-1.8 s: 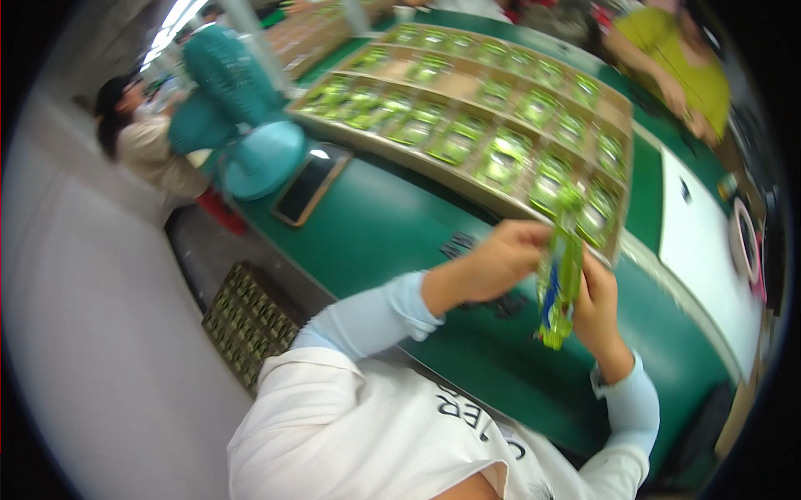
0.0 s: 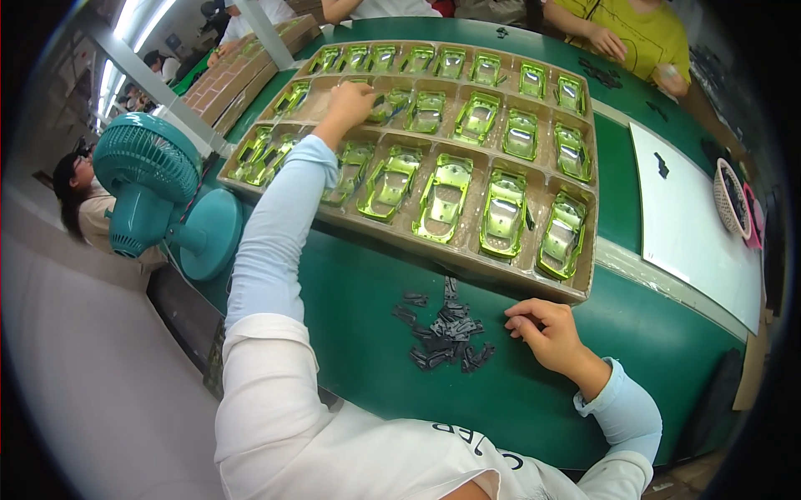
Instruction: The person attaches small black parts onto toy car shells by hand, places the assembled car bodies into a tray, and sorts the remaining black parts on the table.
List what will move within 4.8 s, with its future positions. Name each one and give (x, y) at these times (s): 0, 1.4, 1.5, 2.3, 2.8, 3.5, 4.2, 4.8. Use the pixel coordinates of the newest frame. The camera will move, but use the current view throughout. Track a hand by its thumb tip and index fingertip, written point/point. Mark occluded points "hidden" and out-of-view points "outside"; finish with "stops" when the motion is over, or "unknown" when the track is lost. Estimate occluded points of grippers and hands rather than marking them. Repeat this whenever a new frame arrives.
left hand: (371, 95)/(369, 94) (455, 171)/(455, 138) (454, 173)/(454, 140) (435, 334)/(440, 325) (432, 349)/(442, 337) (369, 331)/(371, 330) (397, 364)/(398, 358) (403, 376)/(406, 368)
right hand: (517, 321)/(510, 313) (502, 326)/(495, 319) (501, 327)/(495, 321) (512, 321)/(505, 313) (506, 317)/(501, 309) (497, 314)/(493, 305) (503, 312)/(509, 304) (510, 310)/(513, 306)

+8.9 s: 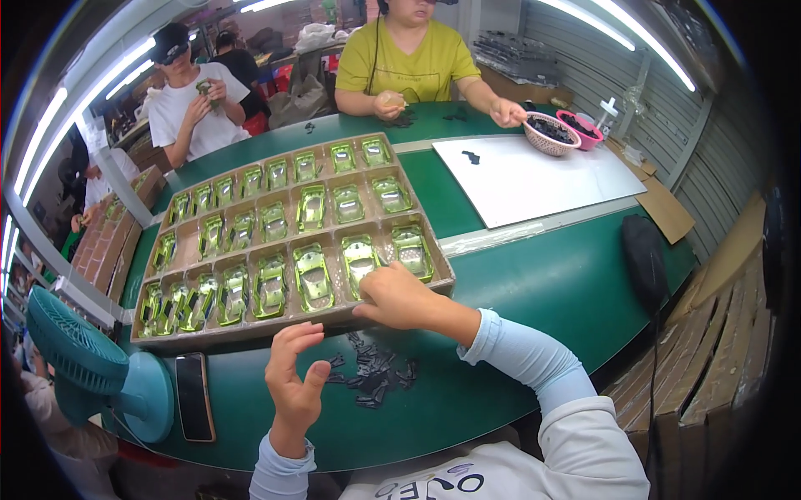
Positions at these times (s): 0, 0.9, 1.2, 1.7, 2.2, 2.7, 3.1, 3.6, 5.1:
left hand: (329, 361)/(319, 338) (351, 363)/(343, 351) stops
right hand: (358, 313)/(372, 300) (354, 303)/(367, 302) (353, 303)/(367, 301) (352, 301)/(367, 300) (354, 301)/(364, 295) outside outside (444, 395)/(431, 394) (426, 345)/(415, 338)

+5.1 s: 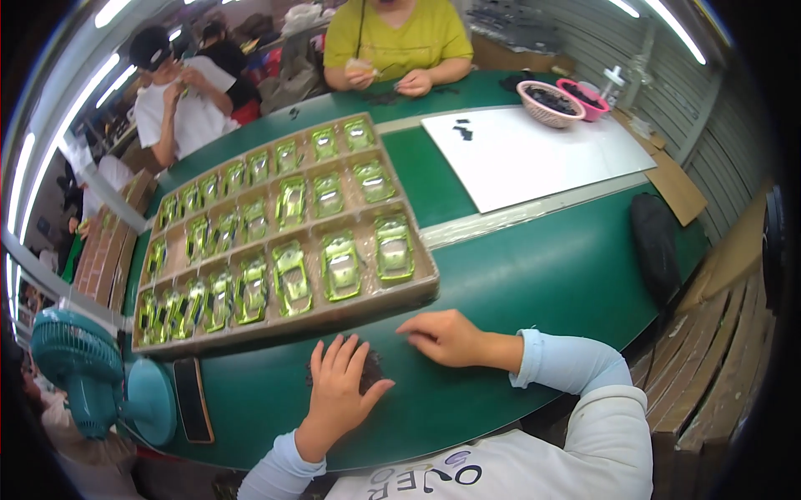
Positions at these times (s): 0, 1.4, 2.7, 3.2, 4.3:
left hand: (388, 384)/(365, 348) (366, 367)/(361, 360) unknown
right hand: (412, 342)/(401, 335) (411, 375)/(403, 367) (412, 373)/(403, 366) (413, 373)/(404, 366) (416, 348)/(413, 343)

